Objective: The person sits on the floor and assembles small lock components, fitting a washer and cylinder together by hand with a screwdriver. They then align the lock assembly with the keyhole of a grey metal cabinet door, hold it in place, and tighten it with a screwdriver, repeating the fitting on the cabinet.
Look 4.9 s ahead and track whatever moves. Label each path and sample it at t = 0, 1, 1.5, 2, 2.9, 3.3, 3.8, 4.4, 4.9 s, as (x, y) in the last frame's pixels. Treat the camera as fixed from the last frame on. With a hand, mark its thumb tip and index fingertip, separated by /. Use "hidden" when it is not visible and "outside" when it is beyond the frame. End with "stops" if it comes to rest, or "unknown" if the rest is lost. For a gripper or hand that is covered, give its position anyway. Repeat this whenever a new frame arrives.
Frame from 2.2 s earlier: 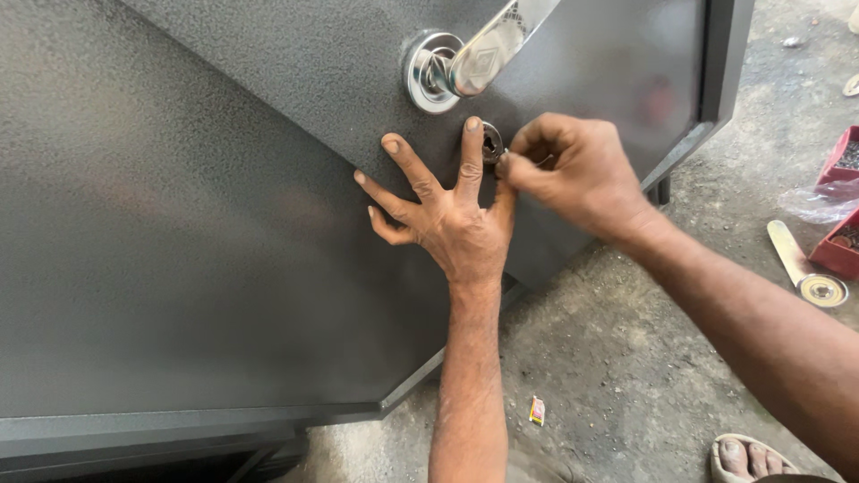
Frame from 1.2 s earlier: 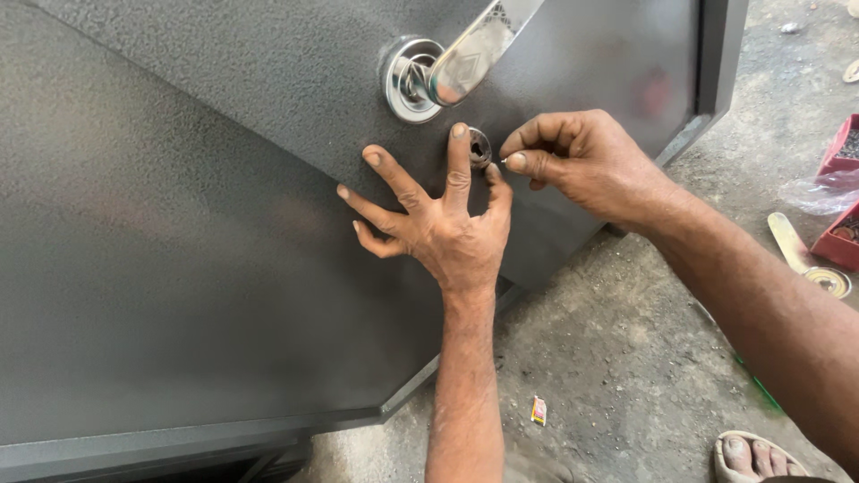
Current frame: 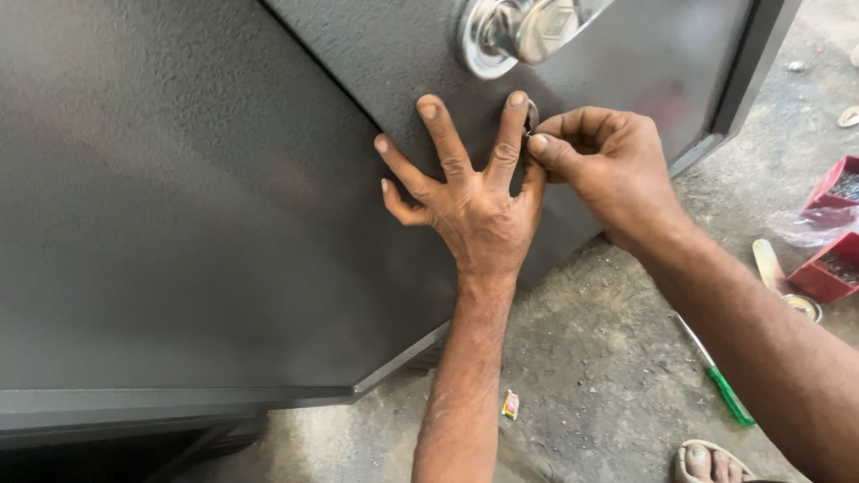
screwdriver with green handle and bare steel shaft: (715, 373) (715, 373) (715, 373) (715, 373) (715, 373) (715, 373) (715, 373) (732, 335) (684, 168)
small silver screw: (529, 137) (547, 131) (545, 131) (548, 130) (542, 133) (548, 133) (557, 132) stops
left hand: (537, 144)/(523, 103) (544, 141)/(538, 142) (544, 141)/(536, 136) (548, 143)/(545, 135) (545, 135)/(527, 146) (551, 134)/(533, 148) (557, 134)/(534, 146) (566, 128)/(547, 144) (571, 125)/(555, 142)
right hand: (536, 143)/(536, 138) (568, 125)/(563, 132) (558, 132)/(561, 132) (564, 133)/(564, 131) (557, 134)/(570, 132) (563, 134)/(563, 132) (667, 240)/(665, 236) (753, 361)/(770, 345) (777, 196)/(769, 150)

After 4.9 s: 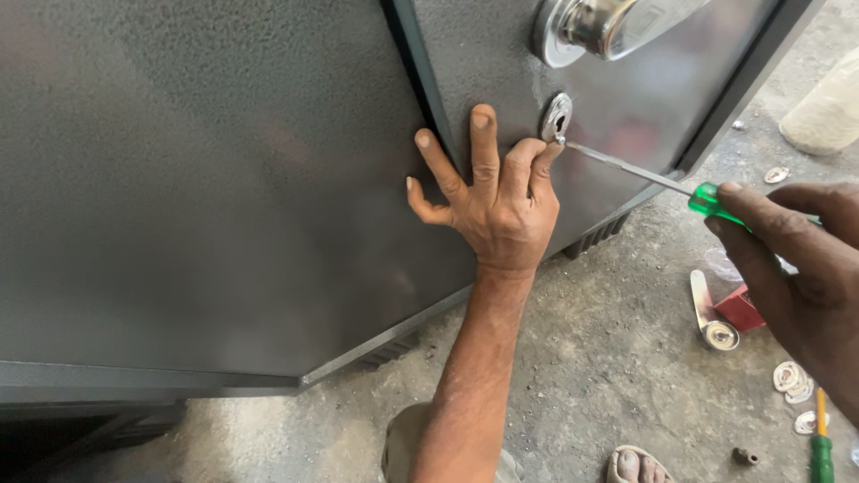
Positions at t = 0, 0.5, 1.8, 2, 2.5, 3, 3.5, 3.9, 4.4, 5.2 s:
screwdriver with green handle and bare steel shaft: (687, 192) (687, 191) (693, 167) (700, 157) (729, 159) (734, 164) (736, 152) (721, 160) (712, 164) (660, 185)
small silver screw: (561, 140) (564, 135) (574, 137) (574, 136) (588, 135) (593, 136) (595, 132) (595, 134) (589, 130) (554, 138)
left hand: (553, 138)/(535, 152) (564, 135)/(544, 148) (572, 136)/(554, 148) (580, 133)/(556, 145) (591, 136)/(568, 146) (593, 139)/(572, 153) (592, 141)/(550, 139) (587, 143)/(477, 130) (562, 156)/(474, 122) (546, 143)/(483, 134)
right hand: (726, 232)/(726, 189) (732, 231)/(730, 186) (737, 190)/(730, 159) (740, 184)/(735, 153) (772, 181)/(787, 147) (757, 188)/(785, 150) (774, 177)/(785, 143) (765, 173)/(786, 148) (747, 183)/(763, 150) (693, 220)/(697, 177)

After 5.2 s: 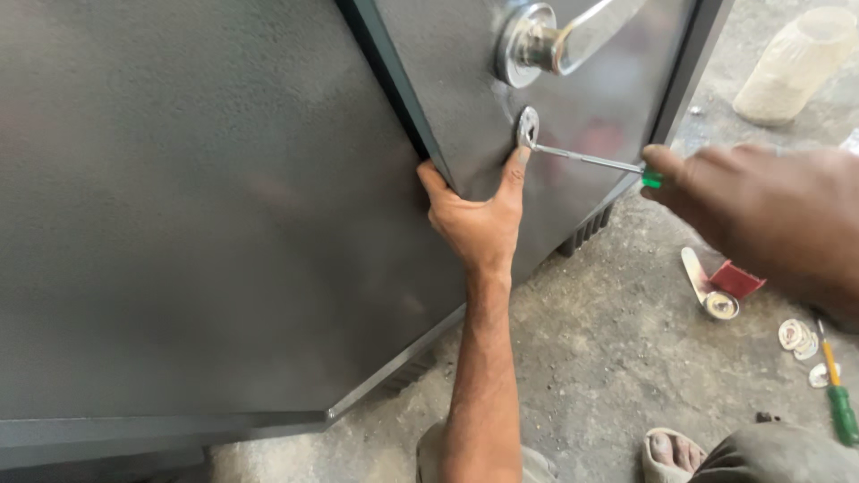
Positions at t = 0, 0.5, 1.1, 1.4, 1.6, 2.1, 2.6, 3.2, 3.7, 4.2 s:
screwdriver with green handle and bare steel shaft: (634, 169) (595, 179) (548, 165) (536, 161) (603, 162) (596, 169) (612, 165) (592, 169) (565, 170) (567, 184)
grey metal cabinet door with chrome handle: (550, 105) (524, 99) (511, 104) (522, 110) (530, 115) (536, 110) (541, 111) (537, 107) (520, 100) (512, 103)
small silver screw: (532, 145) (501, 153) (490, 151) (502, 150) (517, 147) (526, 145) (531, 142) (522, 143) (499, 143) (486, 148)
left hand: (525, 151)/(466, 152) (495, 161)/(433, 156) (482, 163)/(411, 150) (496, 161)/(424, 152) (512, 159)/(438, 152) (522, 156)/(448, 148) (527, 152)/(451, 143) (515, 142)/(444, 140) (489, 145)/(425, 144) (476, 150)/(409, 149)
right hand: (674, 200)/(670, 160) (630, 211)/(643, 176) (623, 198)/(585, 162) (626, 203)/(603, 171) (610, 187)/(604, 150) (642, 189)/(624, 144) (661, 202)/(639, 155) (646, 207)/(626, 168) (629, 211)/(624, 179) (585, 206)/(591, 168)

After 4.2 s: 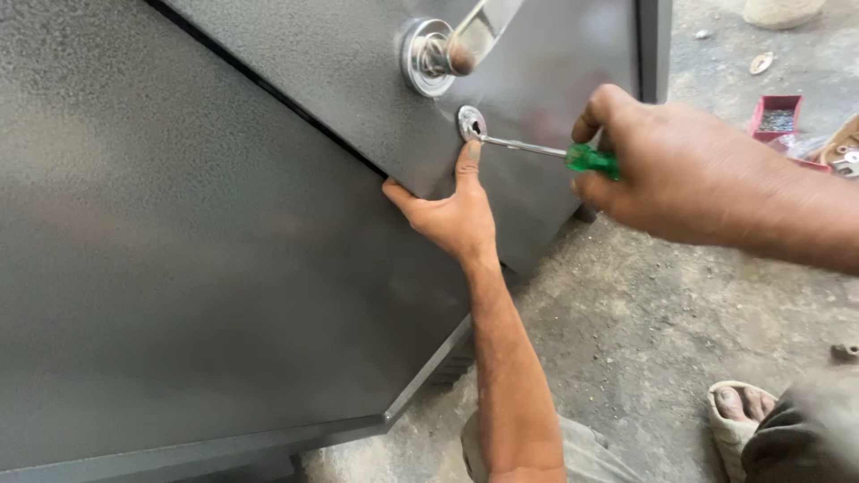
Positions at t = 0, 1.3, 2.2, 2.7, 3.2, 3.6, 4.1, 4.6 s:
screwdriver with green handle and bare steel shaft: (564, 153) (539, 153) (563, 155) (530, 149) (711, 269) (725, 340) (753, 351) (753, 351)
grey metal cabinet door with chrome handle: (483, 91) (485, 112) (467, 104) (481, 114) (454, 110) (439, 126) (484, 144) (501, 245)
small silver screw: (479, 137) (482, 142) (479, 149) (487, 145) (453, 154) hidden hidden hidden
left hand: (471, 141)/(410, 155) (470, 149)/(409, 161) (467, 150)/(410, 161) (474, 153)/(412, 163) (457, 152)/(357, 164) (361, 176)/(265, 195) (342, 204)/(304, 178) (397, 264)/(381, 229)
right hand: (585, 170)/(584, 131) (612, 196)/(573, 169) (617, 192)/(567, 173) (594, 199)/(579, 174) (689, 292)/(684, 271) (700, 398)/(691, 383) outside (816, 331)/(820, 320)

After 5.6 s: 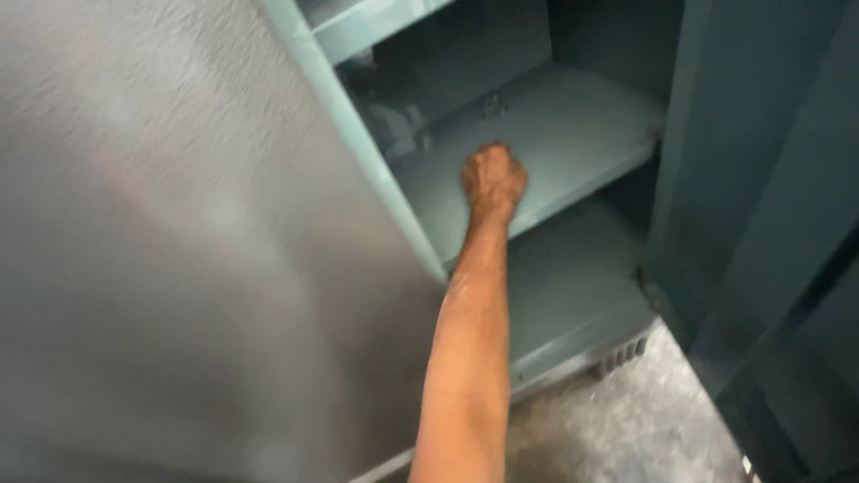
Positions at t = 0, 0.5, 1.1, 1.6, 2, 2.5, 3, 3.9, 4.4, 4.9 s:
grey metal cabinet door with chrome handle: (765, 215) (765, 215) (809, 288) (561, 211) (494, 200) (471, 193) (470, 194) (493, 206) (512, 202) (526, 206)
long silver key: (493, 106) (493, 106) (525, 379) outside (566, 310) (511, 279) (501, 280) (520, 274) (536, 277) (544, 277)
left hand: (508, 150)/(510, 133) (476, 128)/(472, 135) (482, 366)/(476, 357) outside (470, 290)/(454, 266) (443, 279)/(432, 258) (441, 280)/(430, 260) (471, 288)/(461, 272) (490, 289)/(476, 274) (503, 291)/(494, 280)

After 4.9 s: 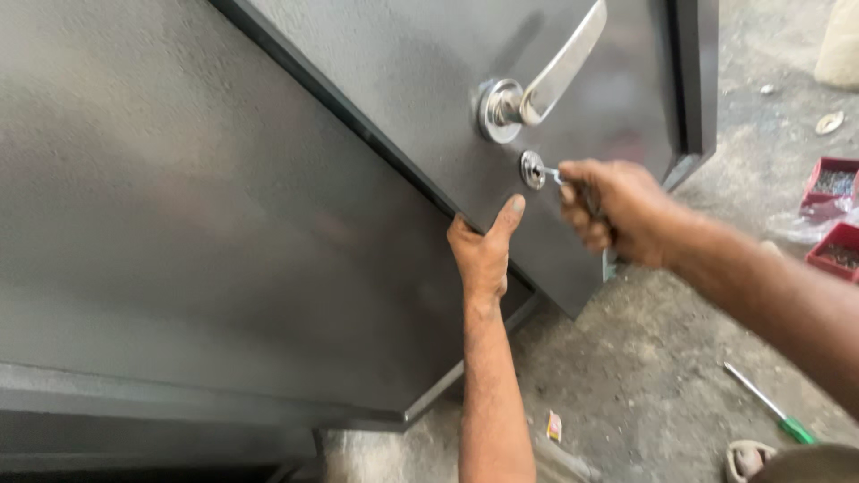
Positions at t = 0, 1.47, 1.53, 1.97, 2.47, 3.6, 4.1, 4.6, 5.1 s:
screwdriver with green handle and bare steel shaft: (772, 407) (772, 407) (772, 407) (772, 407) (772, 407) (772, 407) (772, 407) (772, 407) (745, 441)
screwdriver with green handle and yellow shaft: hidden hidden hidden hidden hidden hidden (597, 190) (679, 276) (738, 311)
grey metal cabinet door with chrome handle: (517, 110) (563, 124) (572, 127) (687, 85) (718, 95) (510, 116) (530, 104) (443, 147) (448, 204)
long silver key: (550, 173) (612, 164) (620, 160) hidden hidden hidden hidden hidden hidden
left hand: (517, 200)/(507, 193) (560, 197)/(548, 187) (566, 196)/(553, 186) (701, 213)/(656, 164) (740, 240)/(673, 177) (496, 180)/(413, 179) (510, 158)/(425, 179) (464, 179)/(370, 205) (643, 410)/(649, 395)
right hand: (564, 164)/(567, 200) (629, 178)/(650, 178) (641, 169)/(659, 171) (608, 393)/(607, 370) (370, 139)/(363, 81) unknown

